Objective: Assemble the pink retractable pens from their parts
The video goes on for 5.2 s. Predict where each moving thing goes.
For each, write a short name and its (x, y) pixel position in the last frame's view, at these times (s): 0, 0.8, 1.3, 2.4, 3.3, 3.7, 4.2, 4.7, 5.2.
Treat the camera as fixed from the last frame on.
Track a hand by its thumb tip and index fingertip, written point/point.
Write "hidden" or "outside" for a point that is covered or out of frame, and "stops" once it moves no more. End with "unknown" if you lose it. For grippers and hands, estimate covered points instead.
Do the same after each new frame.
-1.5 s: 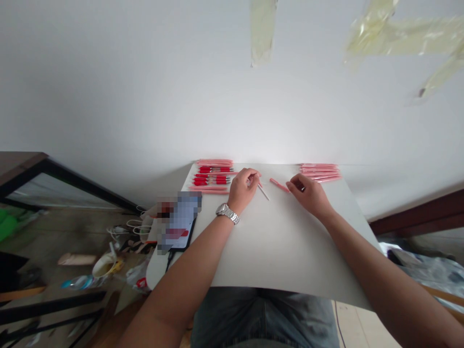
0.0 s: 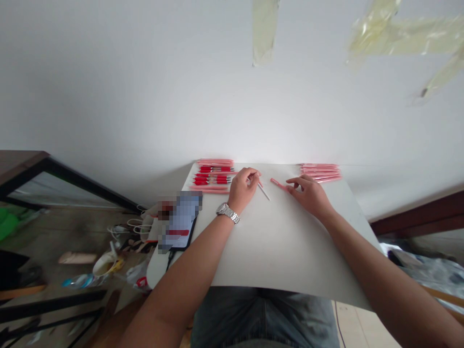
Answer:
small pink pen plunger: (260, 175) (259, 175) (266, 178) (272, 182) (273, 178) stops
left hand: (257, 175)/(260, 177) (257, 175)/(260, 177) (265, 179)/(267, 177) (269, 182)/(270, 182) (265, 184)/(267, 184) stops
right hand: (288, 187)/(287, 183) (287, 188)/(286, 188) (287, 186)/(284, 185) (283, 190)/(279, 188) (286, 186)/(283, 184) stops

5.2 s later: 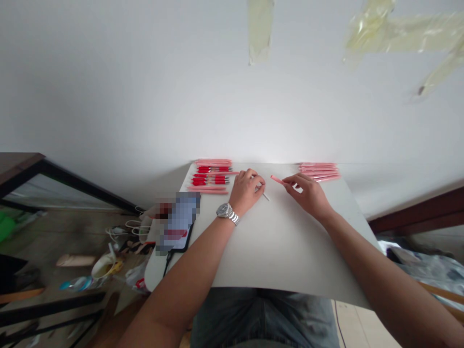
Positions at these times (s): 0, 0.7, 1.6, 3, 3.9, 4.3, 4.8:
small pink pen plunger: (272, 177) (263, 203) stops

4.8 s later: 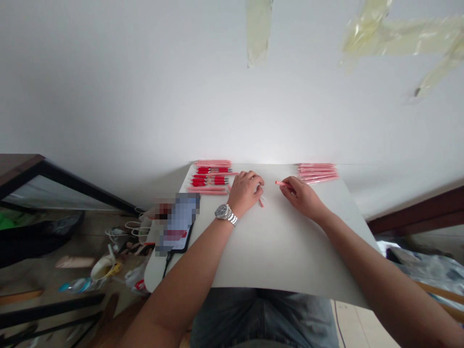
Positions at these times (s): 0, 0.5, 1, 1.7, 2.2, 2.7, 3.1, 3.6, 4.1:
left hand: (259, 187)/(264, 186) (254, 183)/(257, 187) (261, 188)/(264, 193) (270, 196)/(271, 195) (270, 193)/(271, 193) (263, 181)/(264, 182) (261, 177)/(263, 178) (265, 180)/(266, 179) (267, 182)/(269, 182)

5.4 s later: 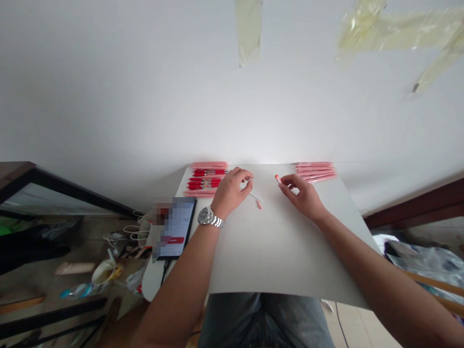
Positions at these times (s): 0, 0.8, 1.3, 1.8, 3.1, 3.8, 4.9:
small pink pen plunger: (259, 205) (260, 205) (264, 200) (262, 184) (263, 177) (268, 183) (270, 183)
left hand: (250, 182)/(254, 180) (259, 207)/(264, 205) (264, 202)/(265, 203) (263, 185)/(263, 185) (262, 178)/(262, 174) (267, 184)/(268, 182) (268, 184)/(271, 182)

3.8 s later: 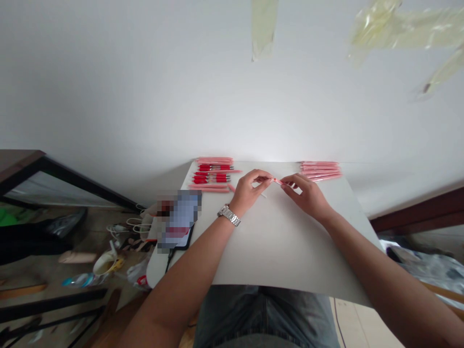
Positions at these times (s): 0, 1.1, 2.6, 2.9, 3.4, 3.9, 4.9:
pink pen barrel with clip: (281, 183) (281, 183) (290, 178) (290, 180) (294, 177) stops
left hand: (272, 180)/(273, 179) (273, 181)/(276, 179) (250, 175)/(251, 178) (250, 174)/(250, 177) (240, 172)/(243, 173) (239, 171)/(243, 173) (251, 183)/(257, 182)
right hand: (284, 187)/(282, 185) (283, 187)/(280, 185) (289, 181)/(294, 171) (290, 180)/(294, 176) (295, 177)/(300, 169) stops

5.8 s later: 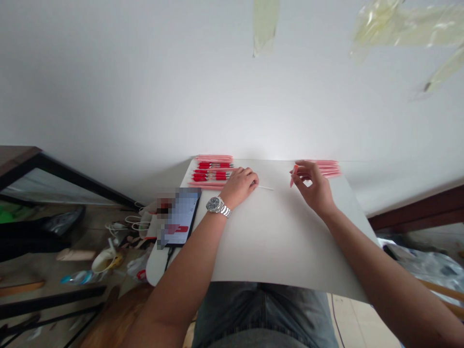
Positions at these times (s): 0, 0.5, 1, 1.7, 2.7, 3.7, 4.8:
pink pen barrel with clip: (294, 176) (293, 174) (291, 173) (289, 178) (285, 183) (283, 185) (288, 181)
white ink refill: (262, 187) (261, 179) (265, 172) (270, 177) (272, 182) (272, 184) (276, 178)
left hand: (256, 184)/(257, 186) (255, 179)/(256, 180) (259, 175)/(262, 172) (262, 178)/(265, 178) (267, 182)/(269, 182) (270, 187)/(272, 182) (257, 175)/(259, 172)
right hand: (294, 176)/(295, 165) (293, 176)/(293, 168) (292, 177)/(288, 171) (290, 181)/(284, 177) (286, 186)/(278, 182) (284, 188)/(276, 184) (287, 183)/(282, 180)

